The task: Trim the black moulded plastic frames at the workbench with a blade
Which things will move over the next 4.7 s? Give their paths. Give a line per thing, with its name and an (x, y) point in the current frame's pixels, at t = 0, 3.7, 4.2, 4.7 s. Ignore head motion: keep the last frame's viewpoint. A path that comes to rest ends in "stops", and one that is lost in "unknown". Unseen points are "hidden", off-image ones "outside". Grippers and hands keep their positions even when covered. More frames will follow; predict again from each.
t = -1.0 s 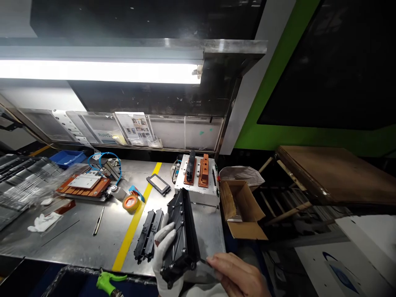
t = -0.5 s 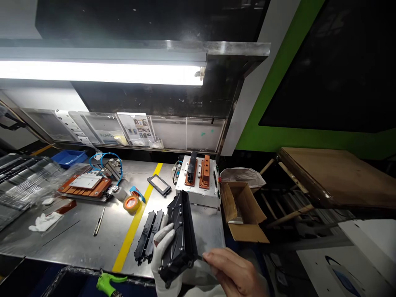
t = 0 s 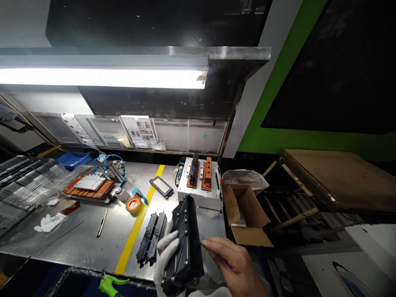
black moulded plastic housing: (184, 243) hidden hidden (151, 255)
slim metal trimming blade: (203, 244) hidden hidden (193, 252)

